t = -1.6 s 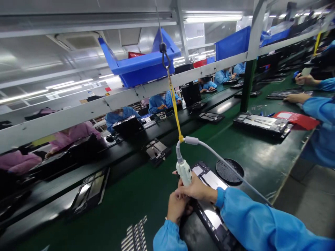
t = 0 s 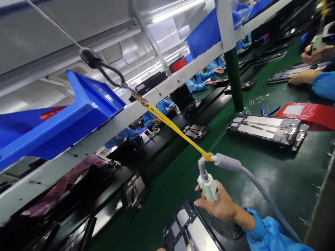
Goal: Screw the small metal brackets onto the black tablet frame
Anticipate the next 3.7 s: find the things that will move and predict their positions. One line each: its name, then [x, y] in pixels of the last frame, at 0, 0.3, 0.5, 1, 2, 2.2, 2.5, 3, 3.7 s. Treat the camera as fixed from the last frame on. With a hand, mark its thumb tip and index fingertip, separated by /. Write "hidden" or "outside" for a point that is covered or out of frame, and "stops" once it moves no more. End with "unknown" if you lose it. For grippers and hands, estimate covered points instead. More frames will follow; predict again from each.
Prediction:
white electric screwdriver: [209, 188] [218, 175] [221, 164] [211, 172] [212, 182] [209, 176] [173, 199] [170, 205] [170, 205]
black tablet frame with silver panels: hidden hidden outside outside outside [209, 250] outside [211, 250] outside
right hand: [196, 206]/[204, 199] [201, 189]/[205, 184] [204, 181]/[209, 175] [200, 188]/[200, 178] [200, 193]/[201, 184] [192, 192]/[194, 180] [159, 230]/[161, 214] [161, 232]/[162, 219] [161, 233]/[161, 221]

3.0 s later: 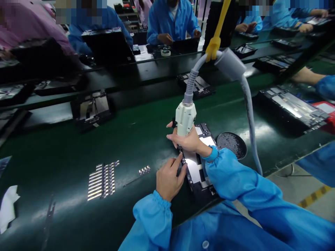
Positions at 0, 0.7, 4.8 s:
white electric screwdriver: [185, 120] [184, 120] [222, 122]
black tablet frame with silver panels: [199, 162] [197, 162] [188, 164]
left hand: [185, 165]/[182, 155] [184, 162]/[181, 159] [141, 181]/[141, 180]
right hand: [167, 136]/[168, 128] [166, 136]/[167, 129] [195, 129]/[198, 125]

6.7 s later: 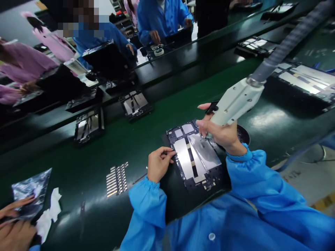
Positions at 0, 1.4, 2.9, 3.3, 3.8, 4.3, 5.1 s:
white electric screwdriver: [234, 105] [167, 133] [228, 111] [188, 113] [174, 121] [171, 128] [226, 124]
black tablet frame with silver panels: [196, 155] [194, 158] [194, 158] [194, 158] [194, 158] [194, 158] [182, 137]
small metal bracket: hidden hidden [154, 165] [176, 170] [168, 164] hidden hidden
left hand: [174, 152]/[173, 151] [146, 158]/[146, 156] [161, 173]/[160, 170] [176, 169]/[174, 169] [167, 164]/[166, 162] [162, 166]/[162, 163] [190, 165]/[187, 154]
right hand: [197, 122]/[201, 108] [152, 147]/[155, 141] [213, 121]/[214, 114] [170, 130]/[169, 121] [158, 138]/[159, 129] [159, 142]/[161, 137] [194, 133]/[198, 129]

